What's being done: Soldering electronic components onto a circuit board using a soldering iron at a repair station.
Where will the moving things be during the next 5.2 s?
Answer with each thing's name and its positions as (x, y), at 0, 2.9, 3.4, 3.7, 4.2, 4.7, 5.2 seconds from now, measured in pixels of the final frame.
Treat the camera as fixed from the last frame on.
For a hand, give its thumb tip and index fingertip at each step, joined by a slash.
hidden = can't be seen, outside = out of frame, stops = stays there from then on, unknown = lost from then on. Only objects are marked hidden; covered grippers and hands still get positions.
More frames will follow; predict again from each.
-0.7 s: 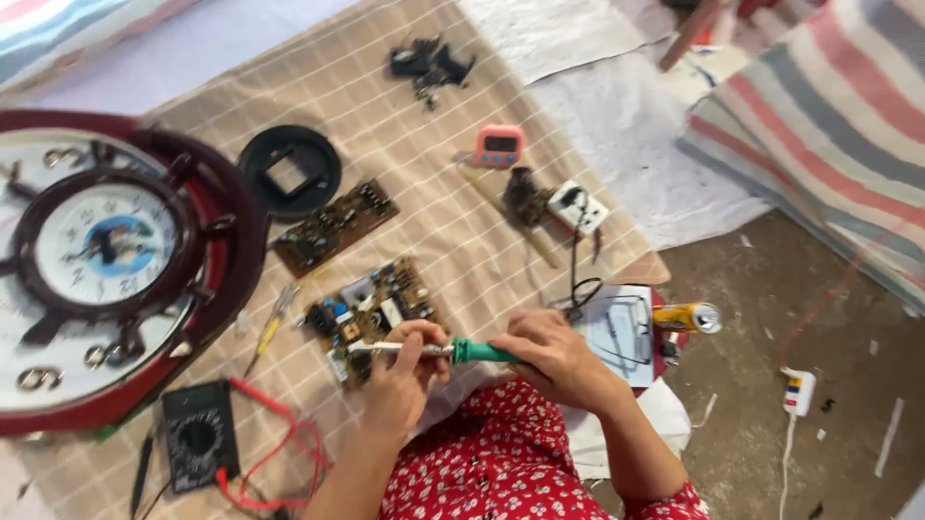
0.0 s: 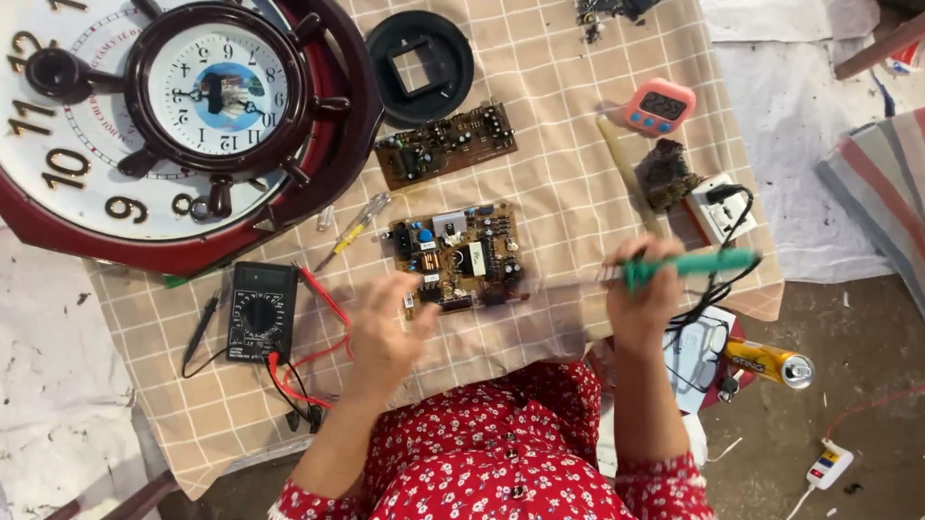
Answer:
green-handled soldering iron: (647, 269) (613, 232) stops
left hand: (436, 304)/(419, 275) outside outside (457, 334)/(462, 330) (418, 274)/(383, 228) (394, 256)/(384, 228) (390, 247)/(386, 224)
right hand: (671, 265)/(654, 259) (600, 223)/(601, 221) (602, 223)/(601, 221) (612, 224)/(607, 219) (621, 229)/(612, 223) stops

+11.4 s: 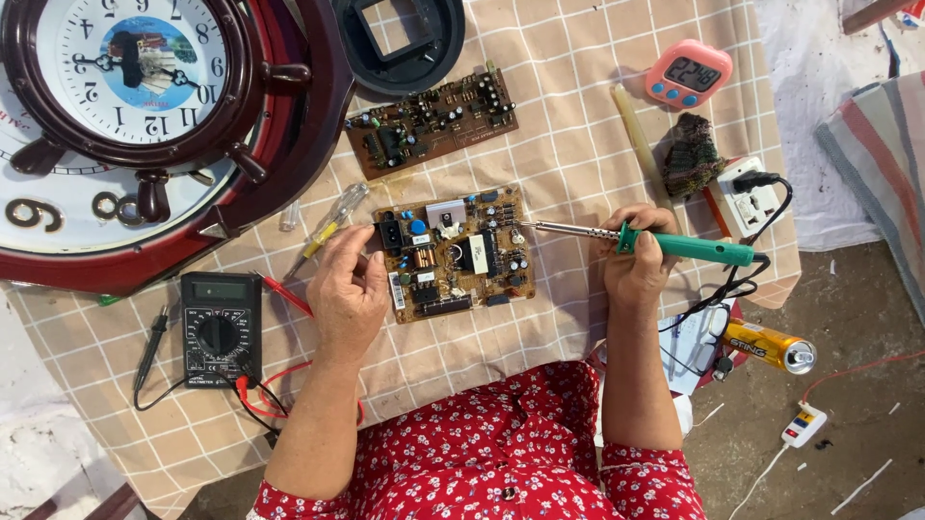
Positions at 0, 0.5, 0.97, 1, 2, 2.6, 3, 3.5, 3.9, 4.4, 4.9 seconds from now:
right hand: (651, 232)/(639, 227) (666, 232)/(649, 229) (656, 228)/(641, 223) (656, 227)/(641, 222) (656, 225)/(641, 216) (672, 227)/(650, 219) stops

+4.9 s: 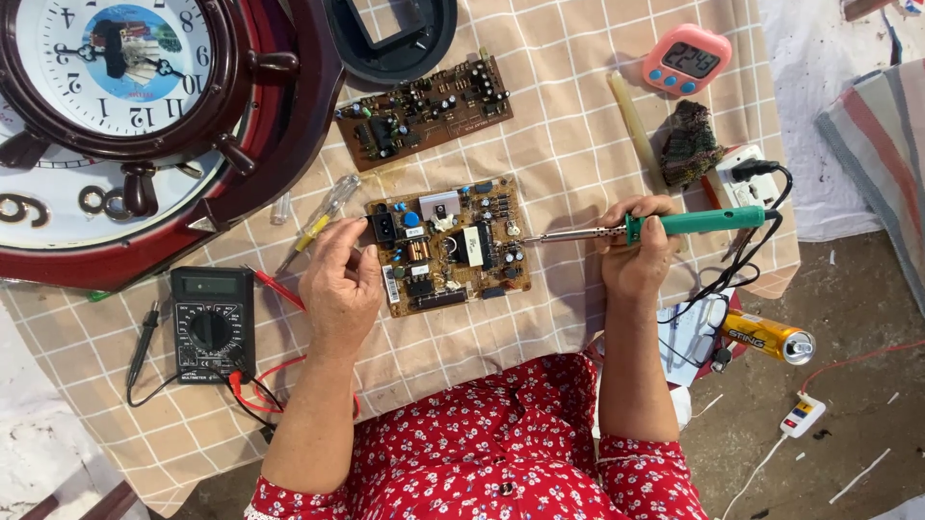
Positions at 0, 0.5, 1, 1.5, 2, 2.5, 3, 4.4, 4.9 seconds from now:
tan circuit board with silver heatsink and white transformer: (448, 246) (448, 246) (448, 246) (448, 246) (448, 246) (456, 252) (451, 225) (453, 212) (453, 212)
left hand: (367, 247)/(365, 224) (367, 247)/(365, 224) (369, 247)/(365, 225) (360, 254)/(333, 217) (348, 263)/(313, 219) (391, 259)/(361, 206) (385, 227)/(367, 186) (375, 217)/(372, 190) (377, 216)/(374, 191)

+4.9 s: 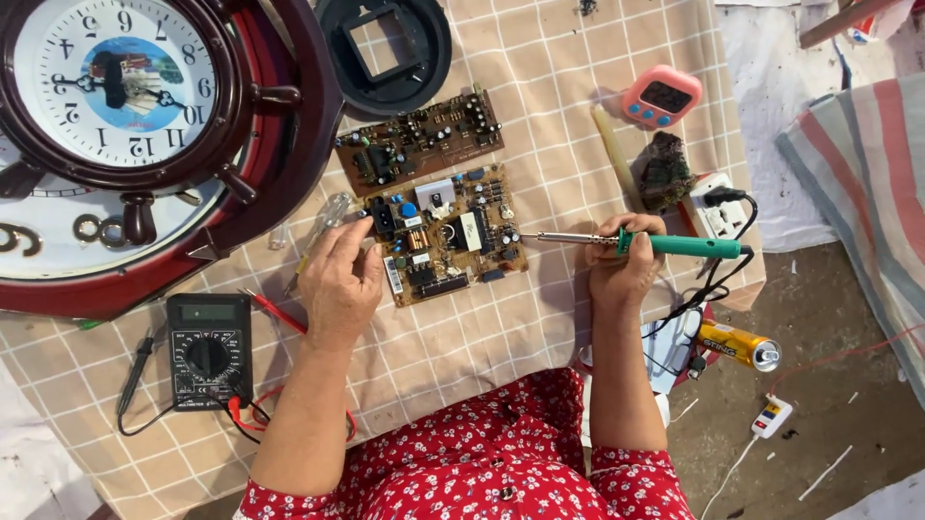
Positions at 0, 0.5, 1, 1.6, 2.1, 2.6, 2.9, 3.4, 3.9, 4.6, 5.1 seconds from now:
right hand: (648, 234)/(635, 230) (646, 241)/(631, 236) (635, 248)/(621, 242) (625, 253)/(621, 246) (630, 253)/(626, 250) (622, 251)/(622, 247) (639, 251)/(633, 251) (630, 254)/(626, 253) stops

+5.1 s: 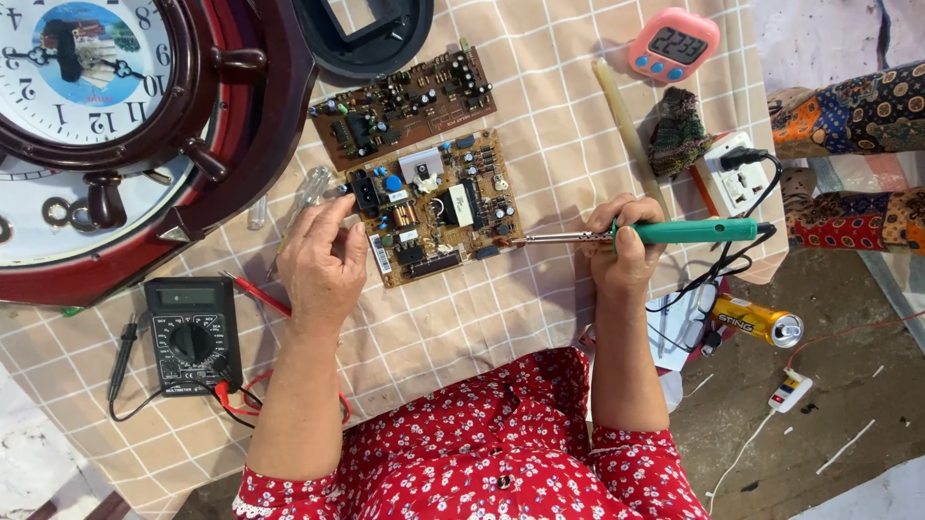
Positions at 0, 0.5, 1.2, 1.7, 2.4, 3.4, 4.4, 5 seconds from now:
green-handled soldering iron: (636, 234) (630, 235) (590, 247) (586, 244) (590, 240) (591, 241) (598, 213) (588, 200)
right hand: (629, 227)/(625, 227) (626, 228)/(623, 227) (585, 244)/(588, 237) (581, 245)/(583, 234) (593, 241)/(591, 226) (592, 242)/(588, 228) (598, 202)/(591, 196) (589, 196)/(581, 186)

